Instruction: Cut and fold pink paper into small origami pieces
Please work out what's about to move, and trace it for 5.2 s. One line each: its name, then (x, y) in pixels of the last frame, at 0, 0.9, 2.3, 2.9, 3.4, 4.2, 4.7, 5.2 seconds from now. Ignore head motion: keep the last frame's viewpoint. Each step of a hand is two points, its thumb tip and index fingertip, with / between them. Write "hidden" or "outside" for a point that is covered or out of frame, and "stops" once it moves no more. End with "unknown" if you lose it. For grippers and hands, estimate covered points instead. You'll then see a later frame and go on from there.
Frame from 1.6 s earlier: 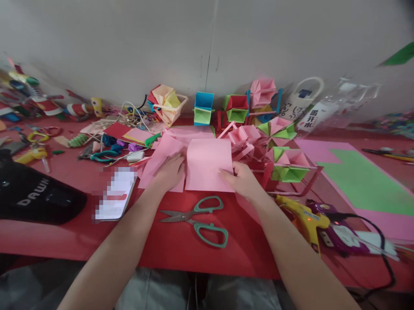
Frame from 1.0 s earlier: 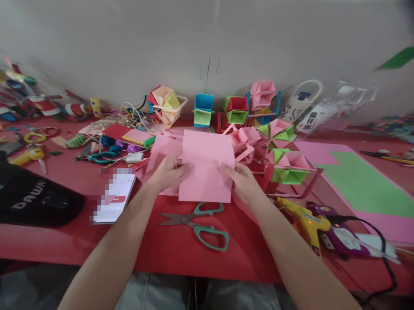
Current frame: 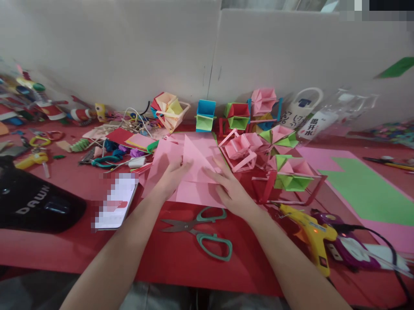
pink paper sheet: (199, 175) (213, 184) (216, 183) (227, 198) (270, 236) (219, 188) (218, 180) (220, 179)
right hand: (216, 187)/(203, 169) (216, 174)/(217, 163) (220, 172)/(222, 164) (232, 163)/(231, 165) (213, 174)/(201, 188) (225, 175)/(221, 167) (229, 169)/(226, 164) (231, 167)/(230, 163)

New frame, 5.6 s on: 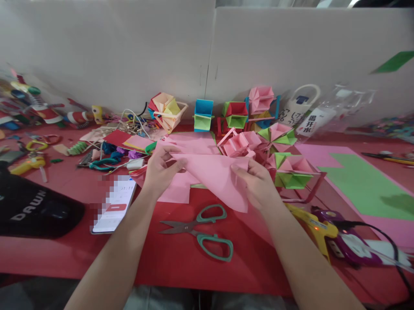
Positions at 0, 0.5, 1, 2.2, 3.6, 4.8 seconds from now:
right hand: (232, 165)/(233, 164) (231, 166)/(237, 169) (230, 167)/(238, 164) (229, 170)/(236, 170) (231, 169)/(239, 170) (232, 168)/(240, 170)

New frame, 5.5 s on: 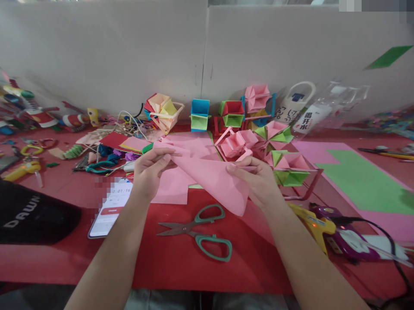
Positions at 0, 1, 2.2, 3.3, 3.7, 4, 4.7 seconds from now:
pink paper sheet: (217, 180) (217, 181) (217, 177) (215, 174) (219, 175) (220, 174) (223, 168)
left hand: (171, 156)/(172, 151) (179, 157)/(177, 157) (184, 159)/(190, 165) (209, 176)/(207, 173) (210, 175)/(205, 183) (212, 176)/(208, 187) (213, 189)/(213, 188)
right hand: (229, 167)/(237, 169) (227, 169)/(236, 170) (232, 164)/(241, 167) (230, 163)/(238, 167) (234, 160)/(241, 165) (237, 160)/(244, 164) (243, 157)/(250, 162)

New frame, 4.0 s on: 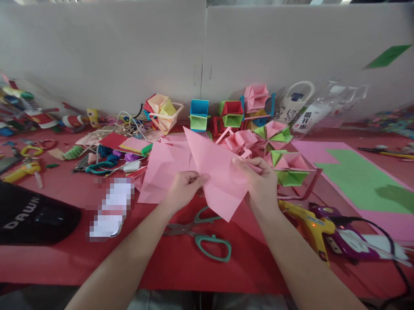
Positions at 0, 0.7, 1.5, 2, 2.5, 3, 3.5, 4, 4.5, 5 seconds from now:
pink paper sheet: (219, 174) (221, 168) (211, 157) (210, 157) (207, 163) (212, 177) (204, 157) (223, 160) (216, 154) (198, 145)
left hand: (211, 177)/(207, 187) (212, 189)/(212, 188) (186, 162)/(186, 164) (187, 164)/(185, 168) (186, 163)/(186, 166) (196, 171)/(194, 177) (182, 162)/(186, 158) (202, 176)/(201, 163) (204, 169)/(205, 172) (190, 160)/(191, 164)
right hand: (235, 160)/(242, 164) (241, 157)/(249, 162) (223, 168)/(231, 154) (226, 164)/(224, 168) (222, 169)/(222, 173) (221, 170)/(217, 166) (224, 165)/(223, 165) (214, 171)/(211, 174) (215, 169)/(212, 172) (226, 162)/(222, 166)

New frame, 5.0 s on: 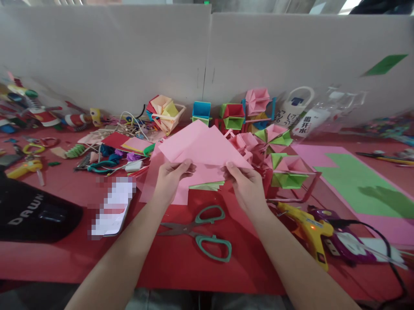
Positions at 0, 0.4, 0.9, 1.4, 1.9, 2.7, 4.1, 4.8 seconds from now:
pink paper sheet: (201, 146) (190, 144) (189, 144) (213, 152) (206, 149) (191, 142) (183, 153) (201, 174)
left hand: (192, 161)/(193, 165) (185, 158)/(181, 157) (186, 158)/(182, 157) (204, 171)/(203, 170) (199, 168)/(195, 167) (187, 160)/(182, 158) (162, 149)/(160, 151) (185, 159)/(180, 157)
right hand: (228, 164)/(224, 167) (229, 163)/(224, 166) (242, 158)/(235, 164) (215, 172)/(215, 174) (221, 167)/(221, 173) (243, 157)/(241, 162) (199, 194)/(205, 202) (212, 174)/(208, 172)

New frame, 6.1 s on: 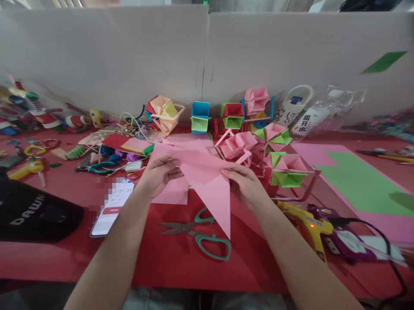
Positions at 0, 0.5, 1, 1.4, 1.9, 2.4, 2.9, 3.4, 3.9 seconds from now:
pink paper sheet: (208, 180) (212, 187) (212, 188) (207, 180) (211, 172) (206, 179) (197, 176) (196, 179) (206, 182)
left hand: (181, 163)/(177, 160) (181, 167)/(181, 161) (187, 170)/(185, 171) (188, 166)/(181, 153) (196, 172)/(202, 163) (194, 167)/(193, 165) (192, 163)/(190, 158) (191, 162)/(193, 160) (202, 169)/(205, 166)
right hand: (222, 171)/(221, 171) (223, 171)/(219, 166) (228, 169)/(220, 173) (214, 178)/(215, 165) (218, 171)/(219, 163) (214, 172)/(206, 175) (207, 184)/(207, 183) (205, 182)/(217, 194) (207, 181)/(225, 193)

